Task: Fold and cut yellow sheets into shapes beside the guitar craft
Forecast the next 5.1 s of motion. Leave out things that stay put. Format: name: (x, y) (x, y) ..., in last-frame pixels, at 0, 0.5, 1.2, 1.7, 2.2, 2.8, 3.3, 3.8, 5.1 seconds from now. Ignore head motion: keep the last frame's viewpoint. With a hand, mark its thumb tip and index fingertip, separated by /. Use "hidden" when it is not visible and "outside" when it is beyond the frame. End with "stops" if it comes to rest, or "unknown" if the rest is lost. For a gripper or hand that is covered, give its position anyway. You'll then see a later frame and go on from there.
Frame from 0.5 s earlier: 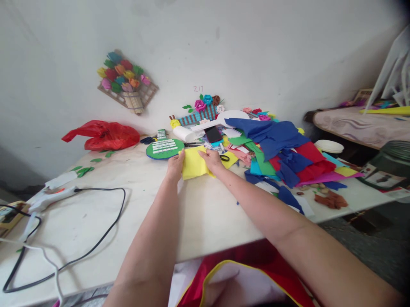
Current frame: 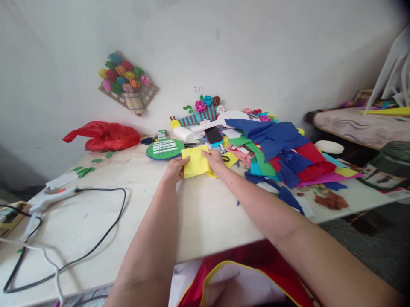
folded yellow sheet: (195, 161) (196, 159) (195, 161) (194, 161) (195, 161) (186, 155) (182, 155) hidden (169, 156)
black-handled scissors: (225, 158) (225, 158) (225, 158) (225, 158) (225, 158) (212, 162) (212, 160) (212, 158) (207, 157)
left hand: (192, 157)/(192, 159) (192, 167)/(192, 162) (190, 168)/(191, 158) (190, 153)/(191, 157) (199, 158)/(198, 155) (186, 154)/(185, 151) (181, 153)/(181, 152) unknown
right hand: (201, 151)/(205, 157) (203, 149)/(208, 157) (199, 152)/(208, 159) (197, 152)/(207, 159) (198, 150)/(206, 160) (214, 158)/(219, 156) (217, 160)/(216, 157) (220, 158)/(217, 155) (209, 151)/(205, 162)

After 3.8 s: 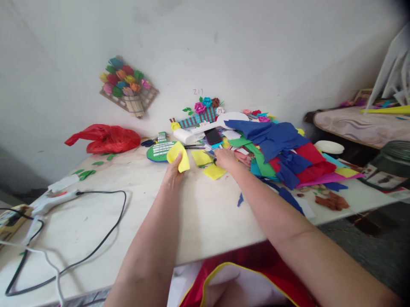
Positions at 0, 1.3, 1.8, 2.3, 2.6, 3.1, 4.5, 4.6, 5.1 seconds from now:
black-handled scissors: (212, 159) (207, 159) (207, 161) (208, 162) (206, 163) (200, 164) (194, 164) stops
right hand: (219, 160)/(217, 157) (209, 153)/(205, 163) unknown

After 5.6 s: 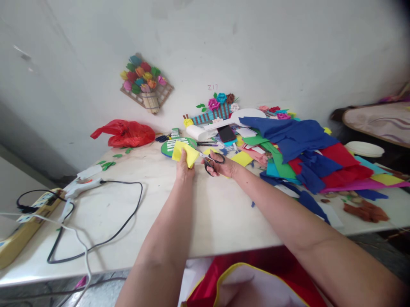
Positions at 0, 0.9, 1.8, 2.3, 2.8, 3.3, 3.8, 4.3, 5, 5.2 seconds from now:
right hand: (211, 151)/(203, 163) (209, 153)/(203, 163) (211, 152)/(207, 165) (209, 152)/(206, 163) (207, 154)/(203, 157) stops

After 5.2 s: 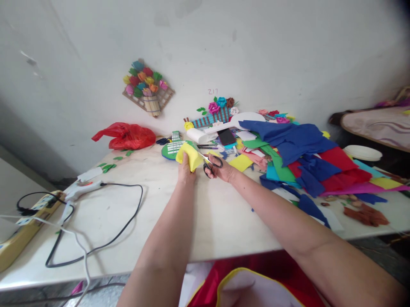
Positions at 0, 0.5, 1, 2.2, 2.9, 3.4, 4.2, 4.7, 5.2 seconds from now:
left hand: (184, 153)/(187, 152) (186, 152)/(189, 151) (187, 152)/(188, 151) (189, 152)/(192, 152) (190, 152)/(191, 152) (189, 152)/(190, 152) (191, 153)/(194, 153) (192, 152)/(195, 153) unknown

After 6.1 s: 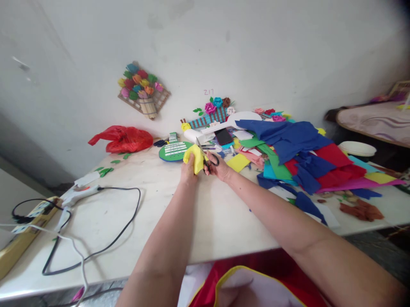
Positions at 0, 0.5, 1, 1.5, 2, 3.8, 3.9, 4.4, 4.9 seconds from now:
folded yellow sheet: (195, 157) (194, 156) (197, 157) (196, 157) (197, 158) (195, 157) (195, 156) (197, 156) (204, 159)
black-handled scissors: (208, 160) (207, 161) (209, 160) (208, 160) (209, 160) (219, 154) (221, 156) (224, 161) hidden
left hand: (194, 153)/(199, 155) (191, 153)/(193, 153) (197, 153)/(201, 155) (195, 153)/(197, 154) (198, 154)/(202, 155) (195, 155)/(193, 153) (195, 155)/(192, 154) (196, 155)/(194, 153) (203, 157)/(204, 157)
right hand: (207, 152)/(203, 159) (204, 154)/(203, 157) (206, 152)/(205, 159) (206, 153)/(205, 157) (208, 152)/(206, 158) (213, 154)/(218, 154) (219, 158)/(223, 157) (224, 162)/(224, 159) unknown

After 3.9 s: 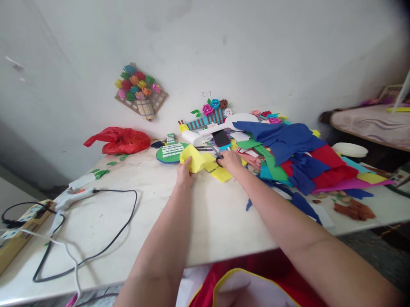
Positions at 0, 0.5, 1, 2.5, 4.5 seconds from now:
folded yellow sheet: (193, 158) (195, 158) (202, 161) (198, 163) (197, 167)
black-handled scissors: (218, 157) (221, 163) hidden (227, 164) (227, 164)
left hand: (192, 157)/(190, 155) (194, 157)/(192, 155) (201, 158)/(201, 158) (169, 160)/(163, 164) unknown

